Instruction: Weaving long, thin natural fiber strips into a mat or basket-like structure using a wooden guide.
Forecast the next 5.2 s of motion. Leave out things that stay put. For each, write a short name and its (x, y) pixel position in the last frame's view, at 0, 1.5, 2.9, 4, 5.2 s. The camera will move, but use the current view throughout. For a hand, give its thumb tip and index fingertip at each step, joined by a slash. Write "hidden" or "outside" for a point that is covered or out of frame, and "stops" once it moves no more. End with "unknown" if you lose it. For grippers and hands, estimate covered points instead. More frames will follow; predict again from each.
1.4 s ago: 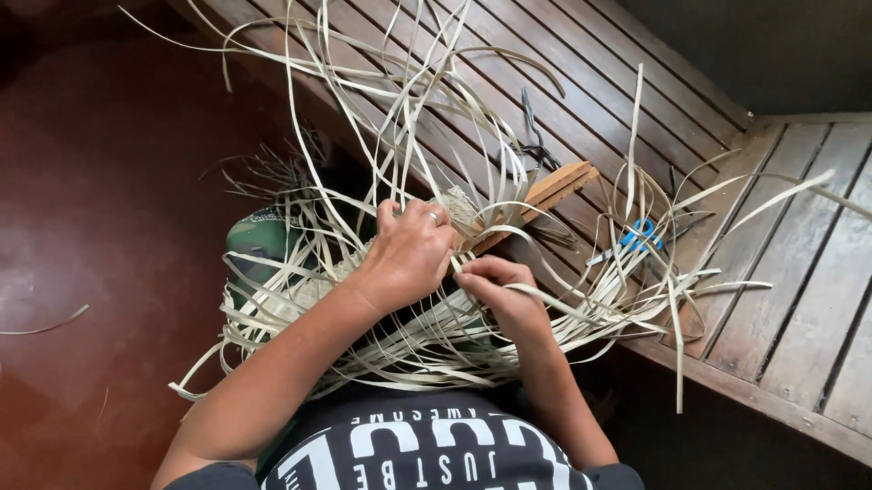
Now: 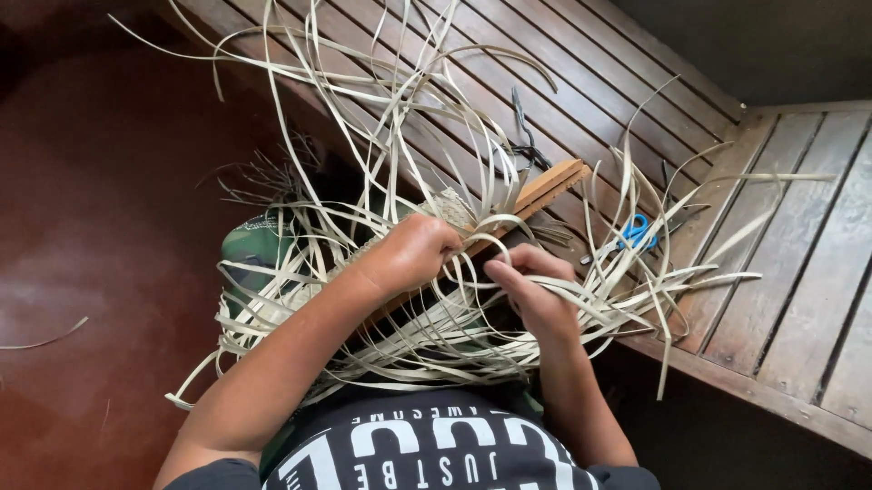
woven fiber mat with long loose strips: (347, 269) (352, 265) (356, 264) (363, 261) (366, 267)
left hand: (446, 257)/(441, 273) (449, 245)/(449, 265) (463, 244)/(457, 252) (453, 233)/(459, 250) (438, 253)/(455, 252)
right hand: (480, 272)/(489, 279) (495, 275)/(510, 264) (507, 251)/(510, 258) (465, 339)/(469, 288) (468, 254)/(484, 206)

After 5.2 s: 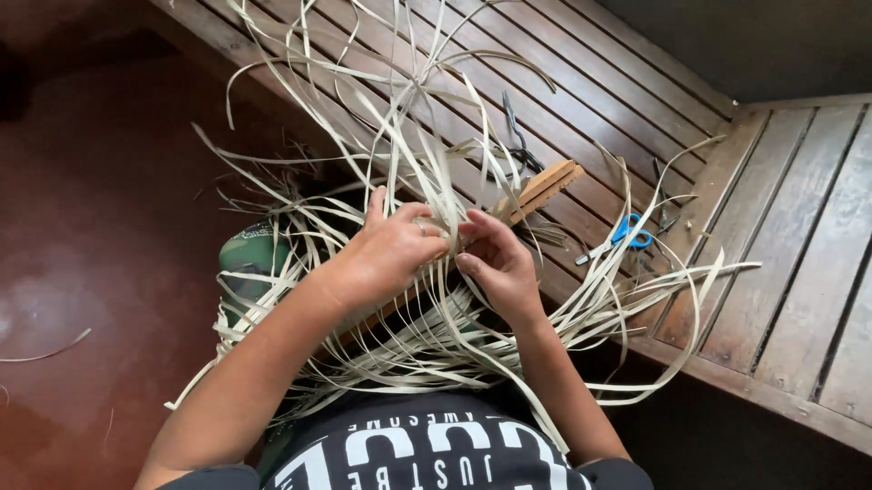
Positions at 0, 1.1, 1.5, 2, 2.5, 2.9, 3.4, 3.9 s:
left hand: (429, 258)/(445, 257) (456, 265)/(439, 260) (474, 260)/(441, 262) (462, 251)/(447, 257) (464, 248)/(457, 255) (455, 242)/(441, 213) (239, 207)/(260, 224) (399, 277)/(467, 231)
right hand: (459, 259)/(473, 211) (512, 228)/(536, 207) (590, 218)/(592, 215) (576, 250)/(572, 251) (468, 249)/(468, 244) (456, 258)/(462, 256) (455, 252)/(458, 245) (454, 257)/(457, 259)

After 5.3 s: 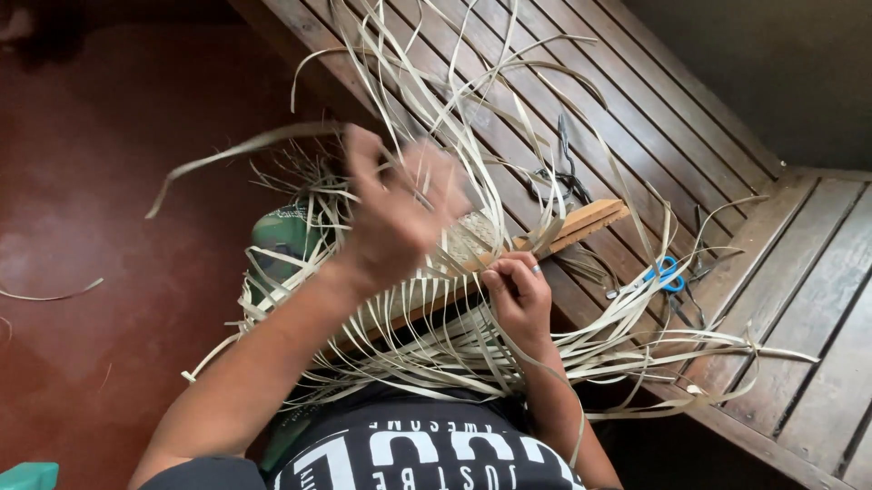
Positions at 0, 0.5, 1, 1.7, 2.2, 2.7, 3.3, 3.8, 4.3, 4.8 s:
woven fiber mat with long loose strips: (390, 291) (389, 292) (363, 285) (370, 280) (369, 276) (370, 278) (379, 272) (384, 264) (390, 240) (393, 233)
long wooden guide stick: (518, 248) (521, 247) (523, 247) (526, 252) (527, 250) (525, 252) (534, 243) (536, 226) (545, 203) (551, 201)
left hand: (442, 184)/(437, 188) (475, 233)/(465, 231) (463, 241)/(464, 222) (478, 280)/(470, 282) (474, 280)/(465, 281) (476, 289)/(469, 295) (491, 277)/(480, 283) (492, 266)/(483, 274) (503, 230)/(492, 235) (502, 230)/(499, 239)
right hand: (488, 271)/(491, 271) (492, 269)/(492, 270) (481, 270)/(486, 261) (509, 279)/(495, 286) (500, 280)/(494, 281) (498, 276)/(493, 284) (502, 274)/(501, 275) (504, 260)/(496, 272) (522, 262)/(517, 251) (703, 422)/(692, 412)

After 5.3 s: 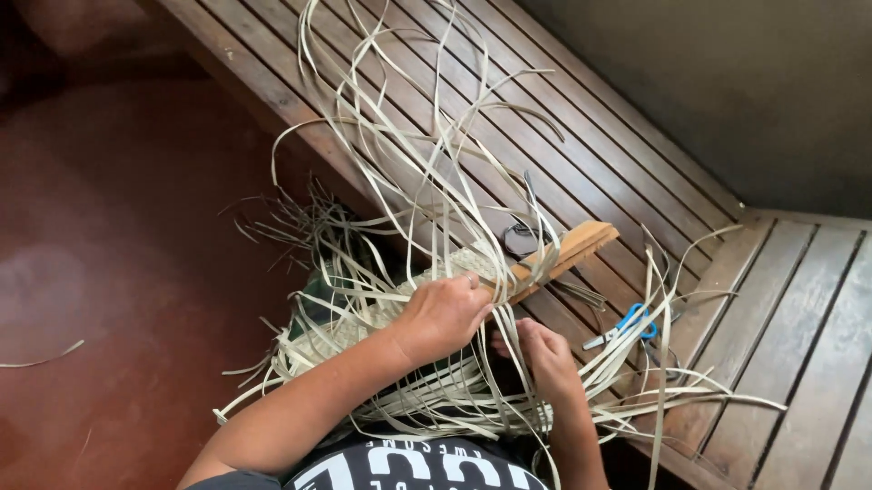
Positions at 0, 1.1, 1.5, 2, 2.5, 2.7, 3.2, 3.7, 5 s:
woven fiber mat with long loose strips: (373, 313) (380, 313) (382, 317) (384, 320) (381, 322) (383, 324) (401, 334) (392, 320) (389, 312)
left hand: (491, 312)/(475, 319) (487, 309)/(478, 313) (485, 316)/(470, 323) (484, 315)/(471, 321) (483, 312)/(478, 319) (477, 312)/(476, 320) (468, 294)/(477, 302) (480, 300)/(479, 303) (477, 305)/(477, 312)
right hand: (524, 324)/(506, 321) (503, 300)/(496, 306) (497, 316)/(493, 319) (491, 309)/(490, 302) (493, 302)/(496, 296) (501, 323)/(506, 315) (479, 347)/(481, 339) (545, 350)/(549, 346) (516, 309)/(525, 319)

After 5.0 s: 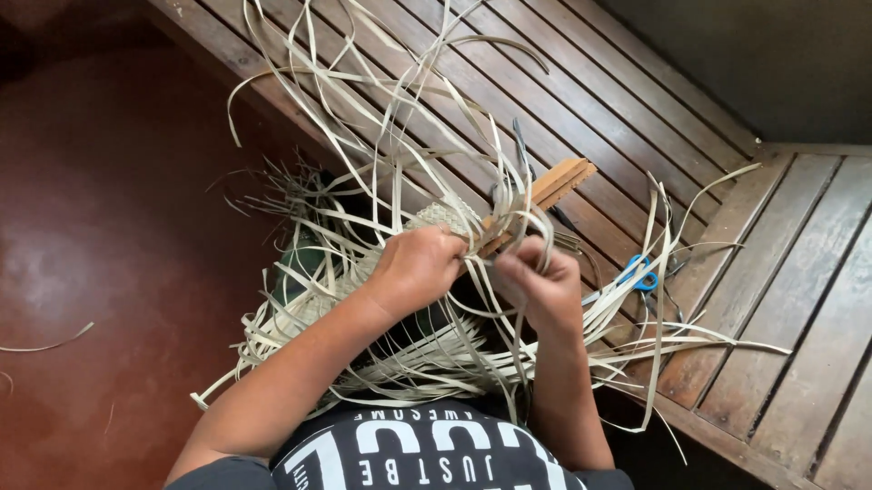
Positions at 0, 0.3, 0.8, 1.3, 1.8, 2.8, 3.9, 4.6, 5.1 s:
woven fiber mat with long loose strips: (357, 275) (358, 273) (360, 272) (363, 275) (367, 271) (367, 268) (372, 269) stops
left hand: (452, 263)/(454, 271) (459, 263)/(461, 269) (451, 255)/(458, 265) (461, 260)/(465, 270) (474, 256)/(461, 261) (463, 263)/(461, 267) (464, 257)/(466, 259) (474, 254)/(470, 261) (474, 233)/(480, 239)
right hand: (491, 265)/(501, 274) (470, 300)/(477, 294) (481, 270)/(480, 271) (481, 255)/(476, 257) (478, 256)/(480, 244) (491, 272)/(501, 265) (518, 249)/(527, 246) (520, 247)/(530, 247) (559, 312)/(571, 287)

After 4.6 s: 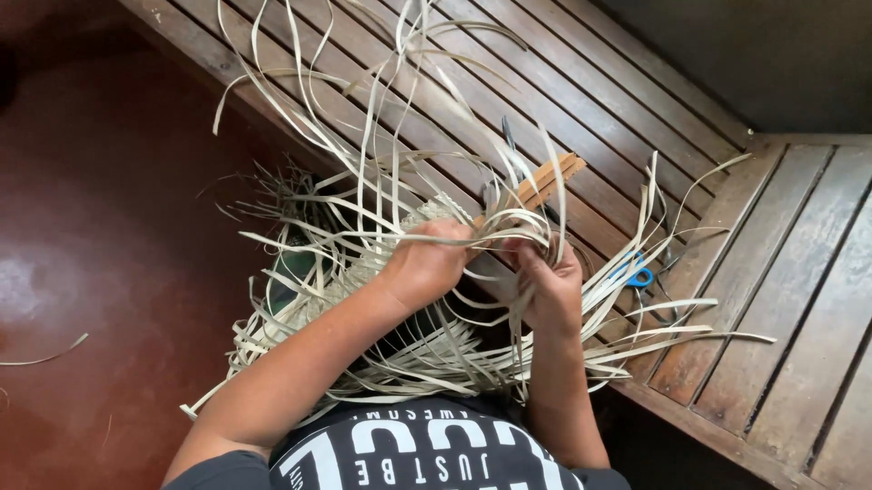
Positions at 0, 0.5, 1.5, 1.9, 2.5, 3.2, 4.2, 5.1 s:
woven fiber mat with long loose strips: (357, 275) (363, 272) (374, 288) (359, 283) (338, 294) (344, 287) (336, 289) (367, 284)
long wooden guide stick: (493, 220) (493, 224) (484, 234) (484, 234) (484, 234) (490, 229) (492, 228) (479, 236)
left hand: (463, 256)/(459, 263) (463, 235)/(469, 241) (494, 188)/(484, 182) outside (283, 260)/(291, 247) (444, 261)/(435, 259) (426, 261)/(424, 268) (336, 295)/(359, 293)
right hand: (508, 249)/(519, 248) (546, 315)/(558, 289) (486, 305)/(475, 301) (524, 378)/(519, 374) (472, 394)/(452, 388) (489, 274)/(487, 263) (454, 276)/(481, 220) (451, 294)/(449, 275)

